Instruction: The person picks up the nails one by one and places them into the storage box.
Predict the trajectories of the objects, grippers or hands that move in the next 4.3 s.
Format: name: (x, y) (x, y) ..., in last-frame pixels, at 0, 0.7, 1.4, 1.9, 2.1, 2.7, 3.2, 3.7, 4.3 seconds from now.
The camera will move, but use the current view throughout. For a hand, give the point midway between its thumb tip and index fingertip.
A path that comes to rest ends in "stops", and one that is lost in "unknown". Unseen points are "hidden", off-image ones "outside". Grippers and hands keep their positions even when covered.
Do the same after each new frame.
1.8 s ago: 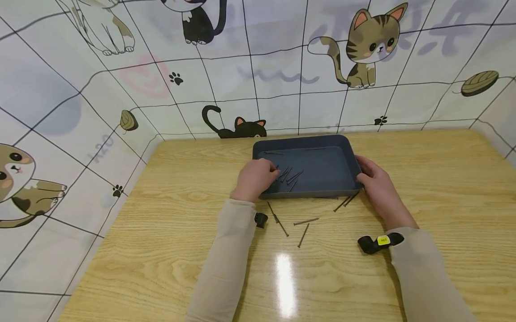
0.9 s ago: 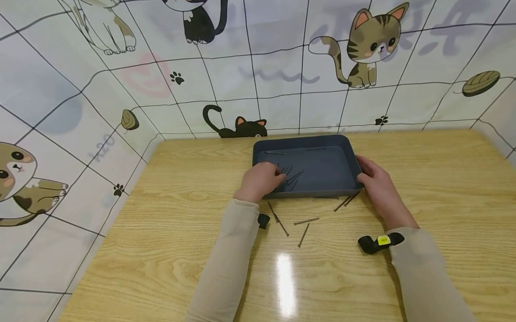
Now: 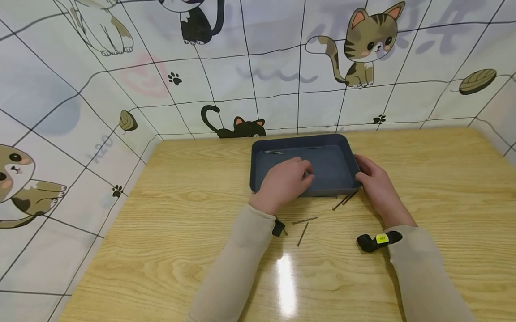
dark metal nail: (339, 203) (342, 201) (344, 200) (345, 204) (346, 209) hidden hidden hidden (286, 166)
dark metal nail: (350, 198) (350, 198) (351, 196) (366, 205) stops
left hand: (316, 178) (347, 211) (341, 213) (341, 214) (340, 213) (343, 206) (316, 188) (299, 171) (298, 173)

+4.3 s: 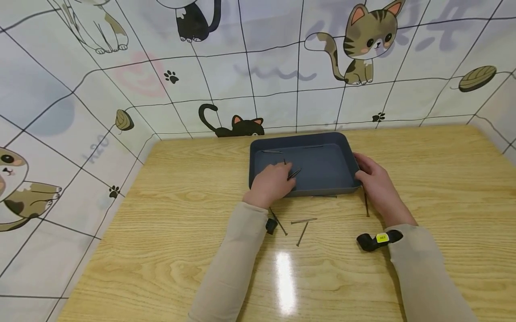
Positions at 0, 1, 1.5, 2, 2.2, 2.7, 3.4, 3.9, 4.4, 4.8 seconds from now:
left hand: (297, 172) (295, 177) (297, 177) (298, 177) (297, 176) (301, 171) (337, 183) (348, 203) (342, 211) (344, 207)

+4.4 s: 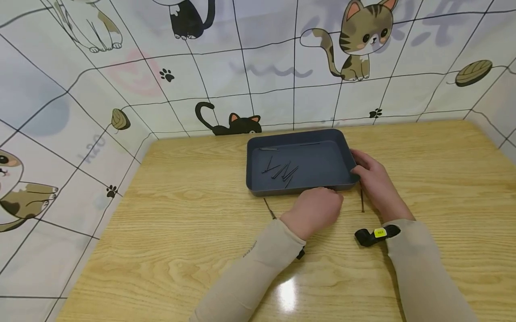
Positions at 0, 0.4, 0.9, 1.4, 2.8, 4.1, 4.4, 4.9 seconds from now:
left hand: (340, 208) (341, 204) (339, 206) (336, 206) (323, 181) (284, 162) (282, 164) (276, 160)

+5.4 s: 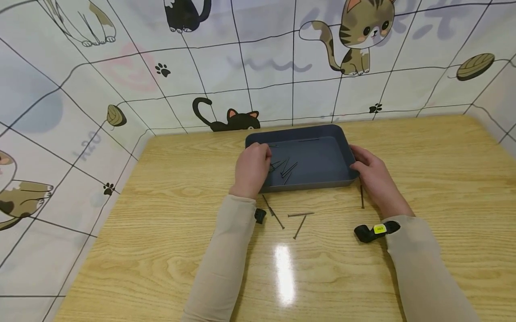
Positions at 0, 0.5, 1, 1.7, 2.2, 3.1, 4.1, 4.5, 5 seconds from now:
dark metal nail: (362, 196) (362, 196) (362, 196) (362, 196) (362, 196) (360, 195) (351, 197) (350, 201) (349, 206)
left hand: (273, 157) (281, 170) (284, 176) (292, 172) (343, 186) (362, 215) (352, 207) (345, 211) (345, 209)

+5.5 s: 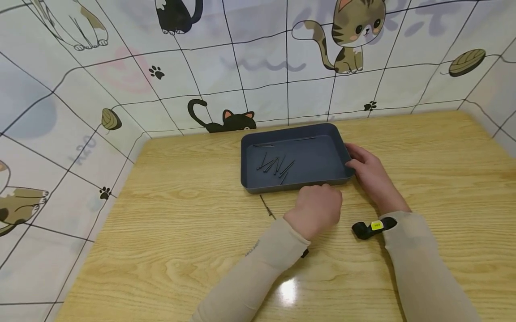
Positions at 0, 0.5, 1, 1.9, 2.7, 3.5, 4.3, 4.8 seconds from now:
left hand: (337, 207) (332, 197) (320, 174) (301, 172) (302, 173) (304, 165) (305, 208) (305, 210)

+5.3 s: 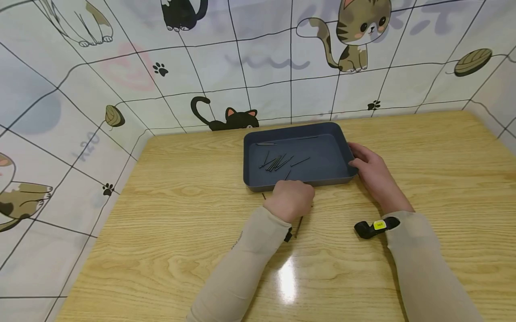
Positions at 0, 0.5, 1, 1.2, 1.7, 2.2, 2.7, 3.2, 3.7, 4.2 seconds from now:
left hand: (307, 206) (309, 207) (315, 199) (316, 190) (311, 163) (298, 159) (295, 166) (298, 178) (301, 176) (298, 173)

